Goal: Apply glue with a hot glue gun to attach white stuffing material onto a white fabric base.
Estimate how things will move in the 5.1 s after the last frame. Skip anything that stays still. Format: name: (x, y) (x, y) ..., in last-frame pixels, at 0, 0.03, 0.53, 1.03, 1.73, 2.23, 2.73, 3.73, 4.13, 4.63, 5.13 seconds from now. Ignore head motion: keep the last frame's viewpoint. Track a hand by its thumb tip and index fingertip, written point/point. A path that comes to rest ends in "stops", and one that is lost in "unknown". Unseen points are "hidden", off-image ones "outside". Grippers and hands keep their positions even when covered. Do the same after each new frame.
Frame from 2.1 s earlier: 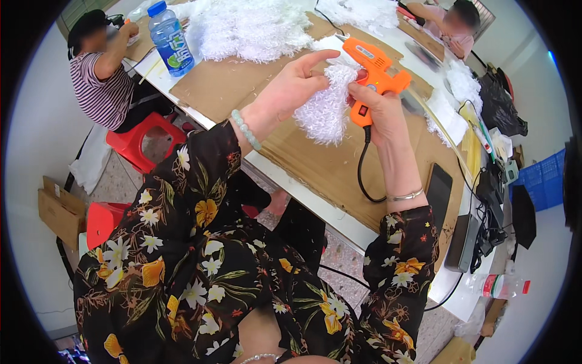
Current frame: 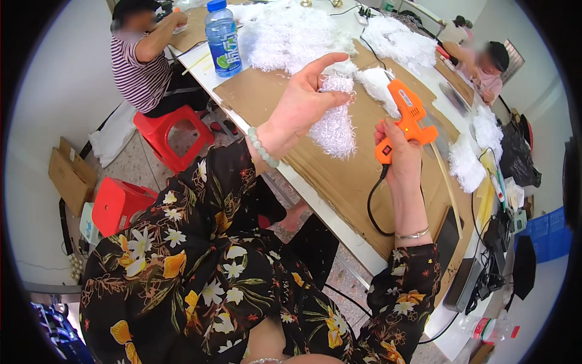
orange hot glue gun: (408, 118) (412, 120) (410, 126) (407, 127) (411, 130) (409, 132) (409, 133) (406, 133) (408, 132) (462, 133) (466, 139)
fluffy white fabric piece: (333, 118) (334, 118) (315, 94) (304, 22) hidden hidden hidden hidden hidden hidden hidden
left hand: (352, 98)/(348, 57) (349, 97)/(346, 57) (299, 68)/(298, 52) outside outside (286, 23)/(289, 19) (299, 29)/(311, 18) (300, 41)/(317, 33) (301, 16)/(312, 10) (335, 35)/(328, 17) (405, 101)/(402, 88)
right hand: (390, 122)/(389, 121) (391, 122)/(390, 122) (393, 127)/(392, 125) (389, 128)/(389, 127) (394, 132)/(394, 134) (391, 136)/(391, 137) (394, 138)/(393, 139) (391, 138)/(391, 140) (391, 137)/(391, 138) (448, 128)/(445, 124) (452, 130)/(456, 124)

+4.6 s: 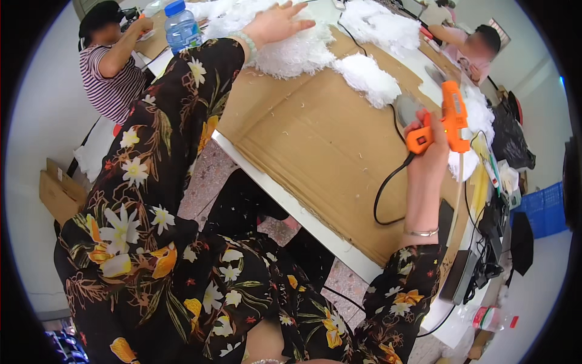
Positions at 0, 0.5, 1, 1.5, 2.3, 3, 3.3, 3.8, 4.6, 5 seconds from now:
orange hot glue gun: (450, 120) (454, 126) (448, 124) (458, 130) (434, 154) (435, 163) stops
white ribbed fabric piece with frayed edges: hidden (388, 85) (370, 47) (305, 91) (367, 149) (370, 149) (370, 151) (374, 150) (372, 152) (375, 156)
left hand: (311, 22)/(304, 5) (387, 89)/(383, 74) (361, 28)/(362, 32) (338, 62)/(336, 67) (353, 163)/(351, 149) (343, 134)/(349, 134) (350, 141)/(345, 136) (351, 144)/(346, 134) (343, 150)/(344, 141) (368, 144)/(367, 133)
right hand: (434, 114)/(431, 111) (439, 117)/(443, 111) (431, 118)/(436, 112) (443, 128)/(447, 118) (422, 161)/(421, 149) (418, 166)/(415, 162) (419, 166)/(415, 161) (420, 167)/(417, 161) (415, 165)/(410, 166) (417, 166)/(413, 167)

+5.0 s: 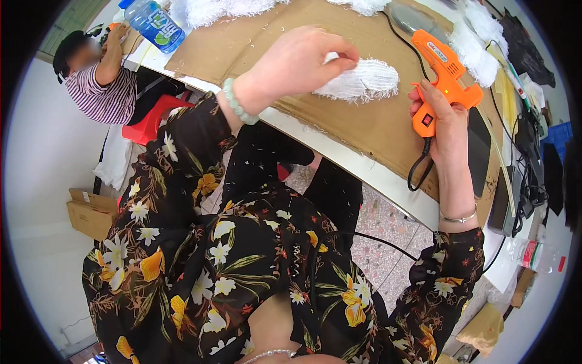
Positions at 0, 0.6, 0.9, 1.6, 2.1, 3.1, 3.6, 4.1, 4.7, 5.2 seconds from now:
orange hot glue gun: (443, 73) (443, 74) (440, 67) (445, 70) (434, 73) (443, 86) (440, 85) (416, 109) (417, 122) (426, 115)
white ribbed fabric piece with frayed edges: (359, 80) (352, 78) (346, 77) (352, 78) (342, 75) stops
left hand: (356, 67)/(352, 56) (362, 54)/(363, 54) (362, 59)/(363, 52) (310, 52)/(303, 39) (304, 48)/(310, 33) (241, 46)/(233, 45) (241, 44)/(234, 46) (215, 55)/(218, 55) (231, 65)/(227, 64) (228, 58)/(224, 60)
right hand: (425, 82)/(421, 84) (422, 82)/(419, 85) (420, 78)/(415, 82) (423, 83)/(420, 84) (413, 87)/(412, 84) (421, 96)/(420, 93) (420, 96)/(419, 92) (400, 122)/(412, 84) (403, 132)/(417, 94) (404, 122)/(412, 92)

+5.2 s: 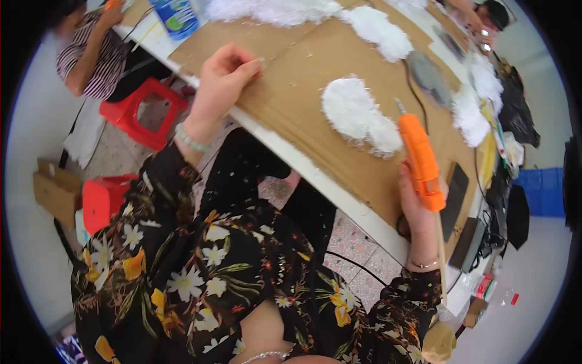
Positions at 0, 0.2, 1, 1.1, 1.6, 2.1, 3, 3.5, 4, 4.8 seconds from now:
orange hot glue gun: (421, 164) (426, 160) (442, 132) (467, 126) (474, 114) (434, 96) (435, 114) (452, 118) (451, 106) (469, 108)
left hand: (249, 63)/(245, 63) (264, 58)/(259, 60) (281, 50)/(290, 56) (326, 74)/(331, 73) (402, 117)/(405, 113) (381, 115)/(387, 109) (384, 113)/(381, 111) (387, 102)/(390, 106) (387, 99)/(389, 110) (406, 106)/(404, 119)
right hand: (399, 166)/(413, 141) (403, 163)/(410, 152) (420, 141)/(435, 121) (429, 134)/(439, 115) (422, 120)/(435, 85) (395, 118)/(399, 105) (393, 113)/(394, 100) (402, 116)/(407, 100) (405, 103)/(409, 87) (412, 108)/(416, 89)

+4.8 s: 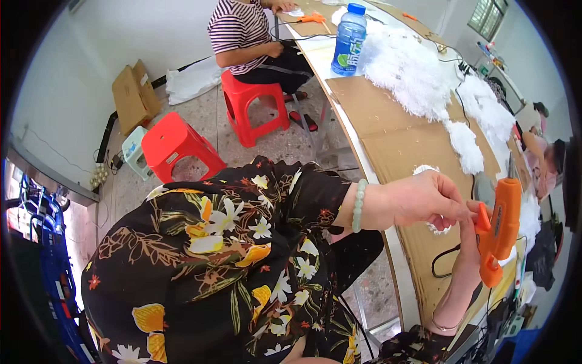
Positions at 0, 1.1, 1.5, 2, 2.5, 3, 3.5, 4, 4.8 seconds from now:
orange hot glue gun: (499, 229) (502, 233) (506, 231) (519, 254) (510, 254) (508, 255) (506, 258) (496, 267) (486, 270)
left hand: (464, 212)/(459, 220) (341, 65)/(347, 63) (370, 160)/(388, 133) (230, 202)/(237, 201) (401, 201)/(420, 202) (443, 222)/(448, 218) (460, 206)/(460, 204) (490, 167)/(490, 162) (484, 181)/(486, 173)
right hand: (466, 216)/(474, 206) (485, 215)/(498, 202) (488, 215)/(500, 198) (509, 235)/(518, 220) (494, 241)/(502, 229) (494, 243)/(499, 230) (493, 246)/(499, 233) (483, 255)/(488, 243) (474, 259)/(475, 251)

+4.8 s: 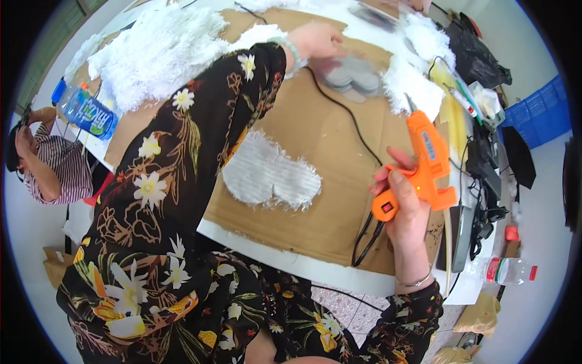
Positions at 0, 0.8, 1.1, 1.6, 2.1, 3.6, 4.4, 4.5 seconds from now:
orange hot glue gun: (426, 164) (430, 148) (446, 142) (444, 150) (444, 164) (395, 171) (402, 165) (402, 165)
clear plastic wing-shaped sheet: (333, 67) (303, 49) (267, 143) (285, 158) (281, 167) (290, 155) stops
left hand: (337, 49)/(333, 39) (286, 39)/(284, 47) (246, 132)/(249, 122) (266, 151)/(277, 149) (263, 156)/(267, 162) (259, 162)/(272, 157) stops
right hand: (393, 170)/(390, 148) (400, 151)/(395, 133) (412, 137)/(408, 116) (413, 146)/(410, 126) (410, 157)/(407, 134) (358, 177)/(369, 145) (367, 173)/(380, 143) (367, 173)/(378, 143)

